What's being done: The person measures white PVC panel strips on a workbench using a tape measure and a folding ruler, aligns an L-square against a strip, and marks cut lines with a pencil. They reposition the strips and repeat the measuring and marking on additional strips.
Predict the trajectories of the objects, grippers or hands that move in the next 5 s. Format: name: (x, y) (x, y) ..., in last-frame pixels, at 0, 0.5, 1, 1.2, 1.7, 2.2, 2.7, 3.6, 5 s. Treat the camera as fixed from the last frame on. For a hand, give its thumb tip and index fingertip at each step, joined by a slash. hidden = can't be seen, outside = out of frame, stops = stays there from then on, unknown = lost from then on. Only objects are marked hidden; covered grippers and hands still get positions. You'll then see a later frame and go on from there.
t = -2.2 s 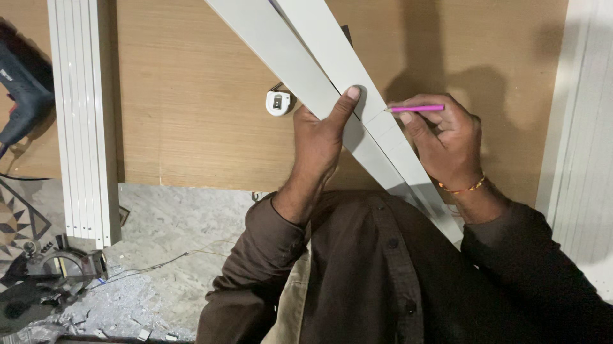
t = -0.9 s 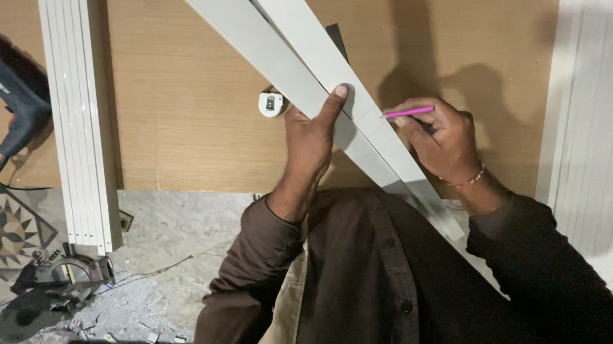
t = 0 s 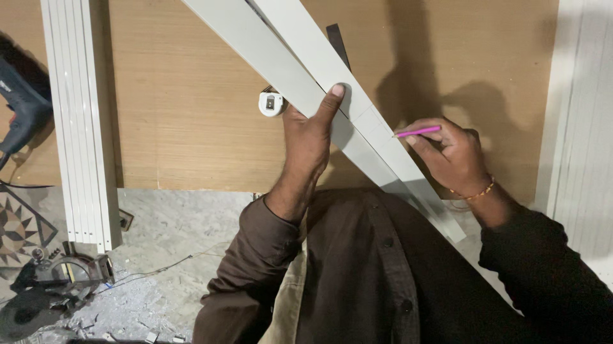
pink pencil: (418, 132) (405, 109) (404, 101) (418, 94) (404, 103) (400, 106) (399, 111) (409, 128) (419, 140)
left hand: (338, 89)/(336, 82) (342, 91)/(344, 87) (344, 91)/(347, 90) (345, 91)/(348, 91) (349, 91)/(350, 90) (349, 92)/(350, 91) (348, 93)/(349, 93) (345, 91)/(347, 90) (328, 83)/(329, 70)
right hand: (411, 136)/(411, 126) (398, 114)/(401, 103) (397, 106)/(400, 95) (411, 100)/(414, 90) (410, 102)/(408, 96) (404, 107)/(405, 101) (404, 110)/(405, 102) (410, 126)/(411, 116) (435, 138)/(425, 137)

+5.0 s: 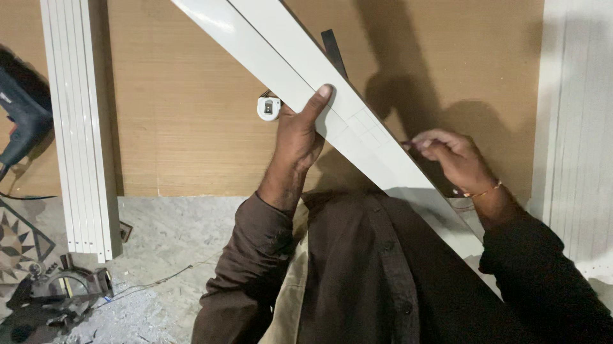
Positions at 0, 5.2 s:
pink pencil: (414, 144) outside
right hand: (430, 142)/(420, 142) outside

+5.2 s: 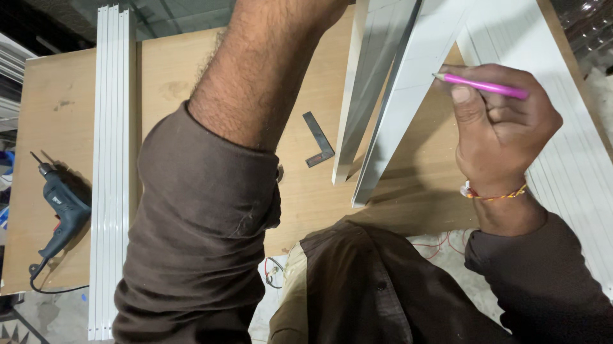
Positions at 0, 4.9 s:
pink pencil: (481, 85) (477, 62)

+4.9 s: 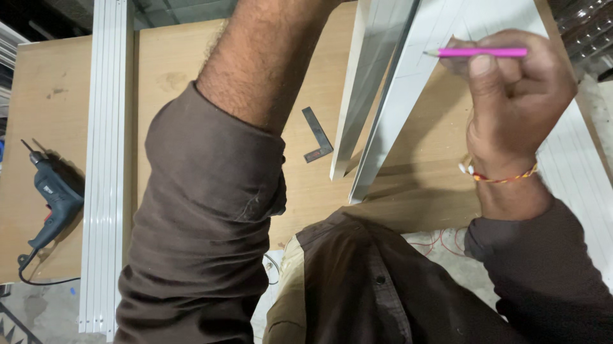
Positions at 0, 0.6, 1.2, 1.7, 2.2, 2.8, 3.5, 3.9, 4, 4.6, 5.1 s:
pink pencil: (477, 53) (460, 73) (486, 70) (396, 106) hidden hidden (192, 196) hidden hidden hidden (197, 167)
pair of white PVC strips: hidden hidden hidden (379, 41) (286, 37) (174, 79) (214, 95) (62, 143) outside (276, 210) (224, 190)
right hand: (473, 62)/(474, 59) (462, 74)/(465, 71) (498, 83)/(496, 74) (364, 110)/(396, 62) (308, 155)/(316, 112) (222, 177)/(222, 152) (202, 222)/(206, 206) (176, 218)/(153, 193) (194, 217)/(166, 195) (287, 194)/(275, 193) (233, 185)/(196, 172)

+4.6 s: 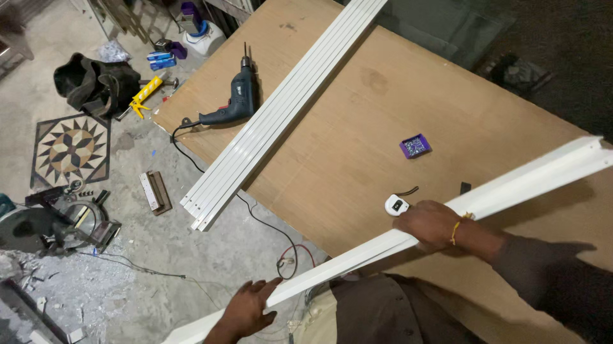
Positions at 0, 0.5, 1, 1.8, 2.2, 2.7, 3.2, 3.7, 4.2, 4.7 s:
pink pencil: hidden (361, 159) (399, 212) (461, 297) hidden hidden hidden hidden hidden hidden
pair of white PVC strips: (393, 243) (358, 190) (337, 104) (296, 129) (307, 113) hidden hidden hidden hidden hidden
left hand: (272, 316)/(278, 278) (285, 303)/(285, 267) (300, 189)/(290, 175) (289, 143)/(279, 138) (288, 135)/(276, 136) (378, 224)/(372, 205) (414, 281)/(422, 253) (425, 294)/(432, 263) (456, 313)/(462, 290) outside
right hand: (417, 240)/(406, 230) (374, 194)/(358, 162) (421, 253)/(428, 225) (444, 297)/(451, 287) (453, 311)/(453, 309) outside outside outside outside outside

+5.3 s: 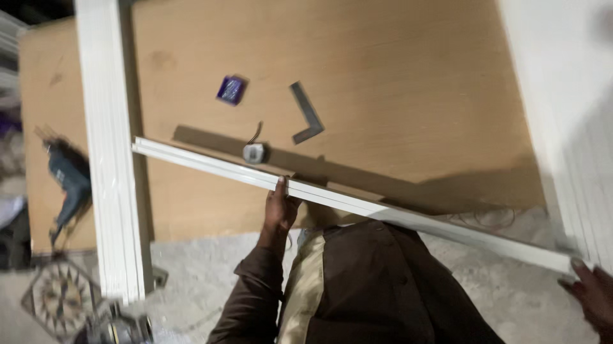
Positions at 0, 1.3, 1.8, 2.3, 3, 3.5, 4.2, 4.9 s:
pair of white PVC strips: (354, 205) (323, 188) (316, 190) (313, 191) (292, 193) (300, 193) (299, 200) (319, 189)
left hand: (282, 177)/(289, 174) (256, 191)/(268, 189) (253, 189)/(257, 187) (229, 207)/(227, 222) (130, 197)/(110, 201) (138, 198)/(122, 200) (135, 203)/(119, 200) (136, 200)/(122, 205)
right hand: (567, 264)/(568, 263) (387, 177)/(393, 165) (383, 209)/(381, 165) (382, 208)/(387, 164) (359, 208)/(354, 171) (366, 209)/(355, 171) (357, 215)/(349, 178) (362, 205)/(355, 168)

